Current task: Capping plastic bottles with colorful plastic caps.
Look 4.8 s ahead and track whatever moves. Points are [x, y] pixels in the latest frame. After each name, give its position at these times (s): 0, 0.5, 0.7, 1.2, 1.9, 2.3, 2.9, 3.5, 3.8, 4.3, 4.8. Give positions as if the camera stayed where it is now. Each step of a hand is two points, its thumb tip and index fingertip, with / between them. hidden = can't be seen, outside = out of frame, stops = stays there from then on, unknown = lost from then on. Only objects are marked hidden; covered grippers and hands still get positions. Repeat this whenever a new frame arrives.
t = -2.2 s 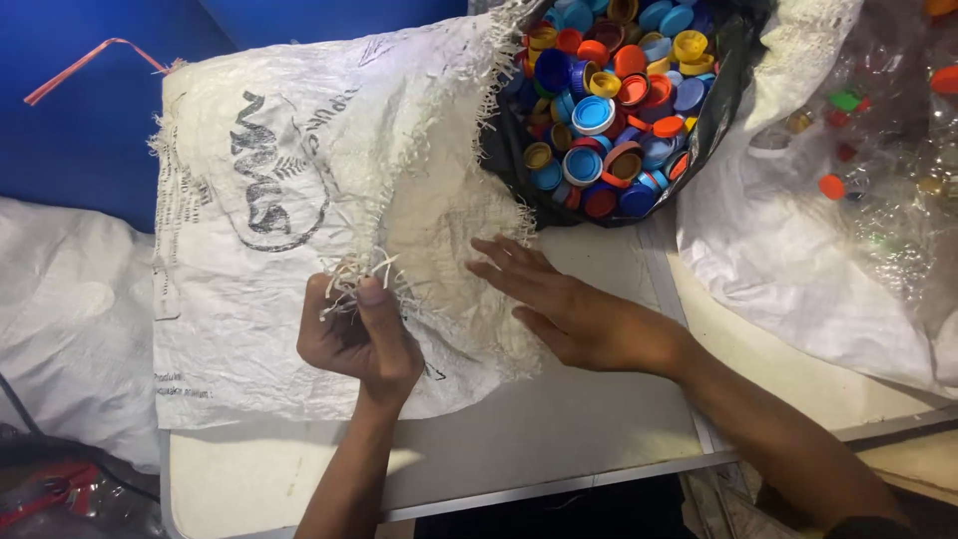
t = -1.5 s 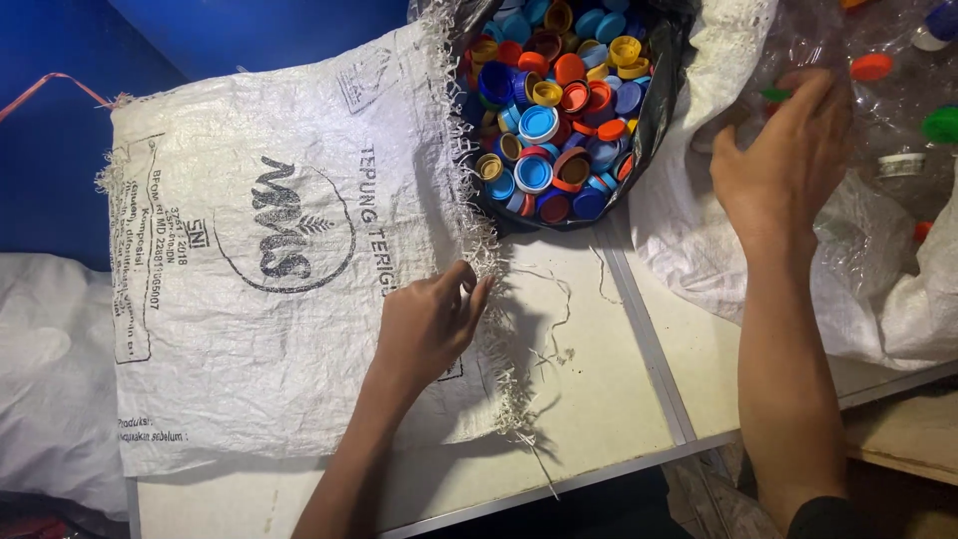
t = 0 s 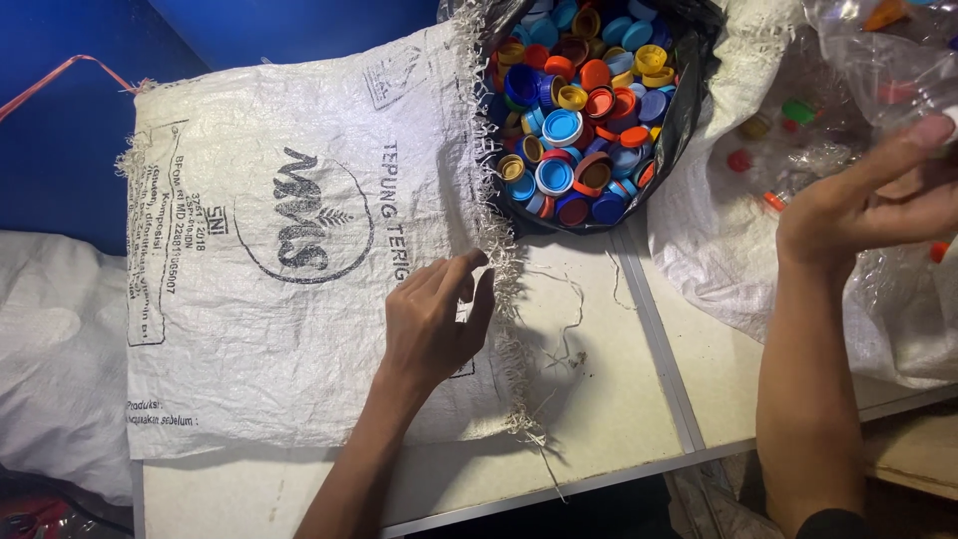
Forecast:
white woven flour sack: [317, 250] [305, 249] [305, 249] [305, 249] [305, 249] [305, 249] [304, 258] [318, 248] [313, 242] [285, 248] [319, 243]
clear plastic bottle: [891, 67] [472, 265] [461, 270] [465, 276] [461, 312] [470, 300] [420, 263] [569, 105] [650, 91] hidden hidden
white bottle cap: [949, 123] hidden hidden hidden [520, 295] [621, 124] [634, 26] stops
left hand: [489, 275]/[484, 258] [478, 263]/[469, 226] [470, 261]/[459, 229] [475, 276]/[468, 227] [510, 342]/[501, 314] [488, 330]/[501, 320] [422, 255]/[461, 242] [505, 302]/[471, 287] [441, 250]/[433, 260] [307, 305]/[308, 317] [488, 284]/[466, 290]
right hand: [897, 121]/[913, 112] [536, 248]/[524, 219] [516, 257]/[509, 225] [502, 274]/[502, 232] [531, 297]/[514, 296] [611, 170]/[617, 114] [499, 327]/[486, 241] [566, 199]/[588, 136] [638, 158]/[667, 98] [480, 304]/[457, 235] [583, 194]/[568, 183]

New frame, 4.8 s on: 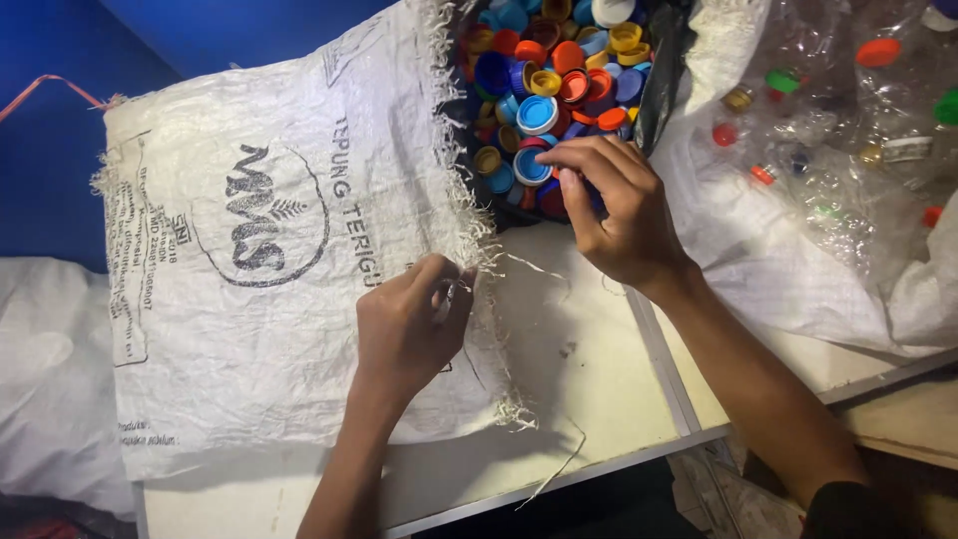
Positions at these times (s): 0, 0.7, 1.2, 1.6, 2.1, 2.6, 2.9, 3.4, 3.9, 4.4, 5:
white woven flour sack: [292, 247] [310, 238] [293, 246] stops
black bag of colorful caps: [561, 102] [572, 91] [560, 89] [552, 80] [544, 76] [562, 66] stops
clear bottle with teal ring: hidden hidden hidden hidden hidden hidden hidden outside outside [426, 267] [436, 277]
light blue bottle cap: hidden hidden hidden hidden hidden hidden hidden outside outside [482, 266] [494, 262]
left hand: [472, 277]/[450, 285] [491, 256]/[484, 245] [503, 206]/[475, 192] [478, 160]/[478, 174] [462, 159]/[465, 163] [493, 233]/[486, 215] [487, 234]/[489, 225] [486, 240]/[491, 232] [472, 254]/[473, 238] [469, 250]/[440, 208] [470, 283]/[465, 231]
right hand: [562, 178]/[547, 168] [659, 108]/[667, 94] [585, 225]/[591, 170] [624, 146]/[623, 144] [636, 129]/[634, 122] outside outside outside [903, 31]/outside [492, 286]/[508, 234] [502, 276]/[515, 239]

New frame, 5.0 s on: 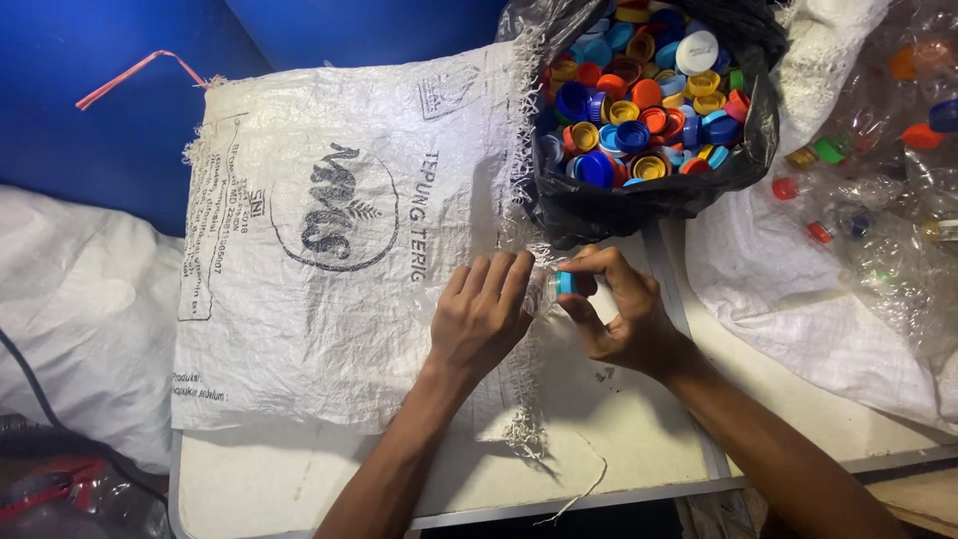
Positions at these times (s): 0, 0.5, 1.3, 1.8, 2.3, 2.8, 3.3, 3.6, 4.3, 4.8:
clear bottle with teal ring: [486, 287] [493, 286] [491, 284] [498, 293] [578, 226] [608, 210] [641, 161] hidden hidden hidden
light blue bottle cap: [564, 283] [568, 281] [669, 227] [677, 143] stops
clear bottle with dark blue ring: hidden hidden hidden hidden hidden hidden hidden hidden outside [591, 165]
dark blue bottle cap: [944, 115] [944, 115] [944, 115] [944, 115] [944, 115] [944, 115] [944, 115] [944, 115] outside [695, 254]
left hand: [515, 298]/[523, 248] [529, 308]/[527, 247] [540, 298]/[519, 246] [533, 296]/[519, 258] [548, 279]/[495, 268] [482, 261]/[473, 267] [379, 278]/[388, 315] [424, 274]/[424, 302] [547, 288]/[519, 310] [547, 287]/[534, 268]
right hand: [555, 298]/[572, 264] [571, 289]/[568, 273] [648, 243]/[640, 241] [559, 322]/[570, 251] [625, 279]/[651, 216] [673, 263]/[704, 194] [674, 252]/[698, 193] [586, 272]/[568, 216] [939, 150]/outside [659, 266]/[699, 220]

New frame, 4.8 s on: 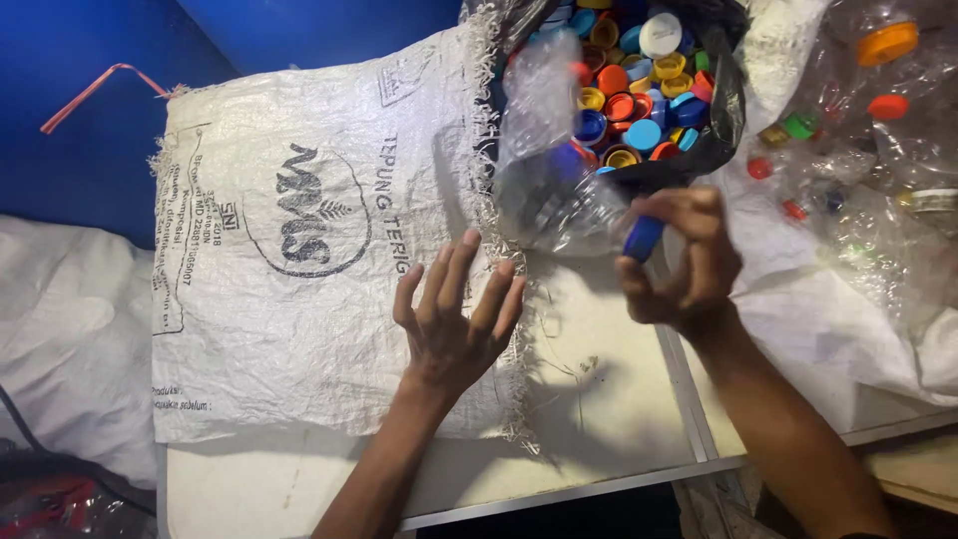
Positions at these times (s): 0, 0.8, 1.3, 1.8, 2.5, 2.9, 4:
clear bottle with dark blue ring: [551, 157] [468, 249] [465, 250] [463, 245] [464, 247] [471, 245] [492, 300]
dark blue bottle cap: [644, 237] [537, 280] [536, 274] [529, 261] [537, 269] [554, 264] [609, 97]
left hand: [518, 282]/[501, 263] [504, 284]/[517, 251] [511, 290]/[508, 237] [513, 292]/[488, 227] [515, 290]/[507, 237] [514, 289]/[506, 234] [522, 356]/[456, 273]
right hand: [625, 252]/[659, 204] [528, 306]/[544, 262] [525, 292]/[540, 249] [525, 301]/[535, 236] [562, 291]/[549, 250] [551, 277]/[567, 241] [524, 329]/[533, 254]

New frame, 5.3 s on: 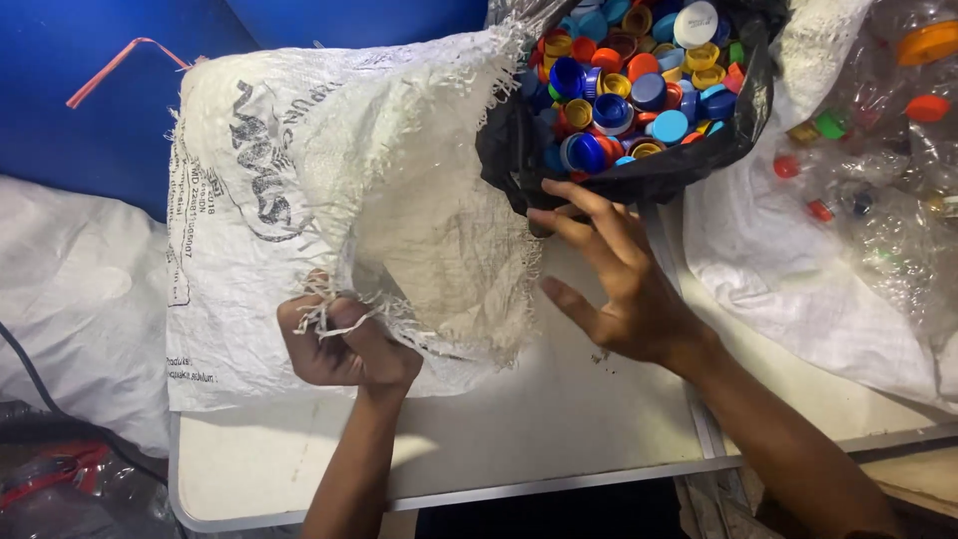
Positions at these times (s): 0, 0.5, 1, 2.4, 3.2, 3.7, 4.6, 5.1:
white woven flour sack: [341, 222] [377, 212] [368, 217] [351, 227] stops
clear bottle with orange cap: [918, 25] [918, 25] outside [471, 276] [472, 284] [491, 283] [483, 285] [480, 286]
left hand: [336, 301]/[348, 324] [545, 267]/[522, 280] [551, 276]/[531, 299] [514, 266]/[504, 225] [524, 279]/[509, 242] [534, 278]/[525, 250] [534, 282]/[517, 251] [529, 288]/[516, 252]
right hand: [533, 300]/[532, 223] [897, 147]/outside [944, 101]/outside [532, 303]/[551, 241] [521, 299]/[535, 245] [544, 284]/[568, 266] [533, 296]/[569, 282] [530, 305]/[557, 272]

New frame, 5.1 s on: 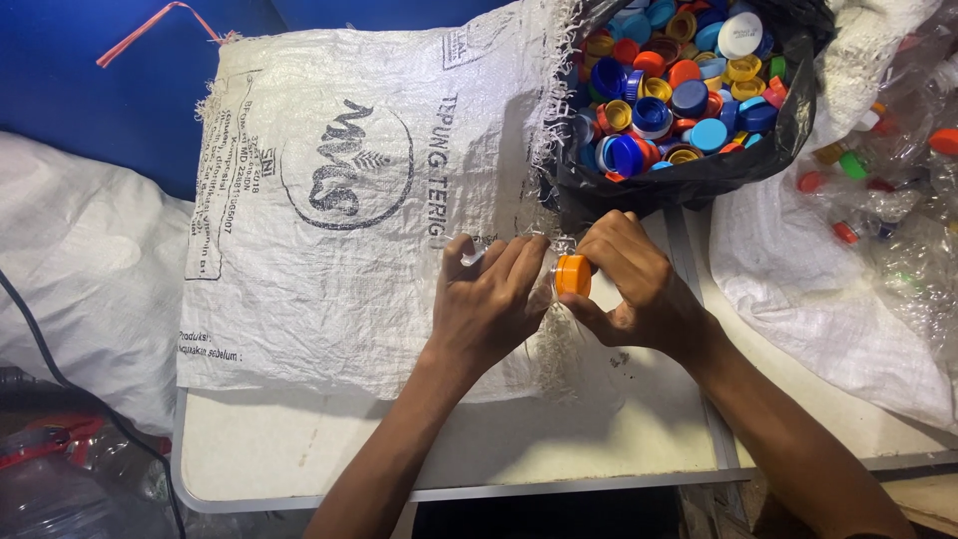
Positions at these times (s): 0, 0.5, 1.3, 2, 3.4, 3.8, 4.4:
left hand: [545, 278]/[536, 240] [538, 277]/[531, 238] [532, 273]/[525, 240] [528, 269]/[520, 253] [525, 270]/[523, 237] stops
right hand: [552, 294]/[581, 263] [553, 297]/[572, 249] [550, 298]/[563, 244] [560, 288]/[559, 240] [567, 270]/[556, 235] [577, 266]/[555, 234] [571, 264]/[553, 233]

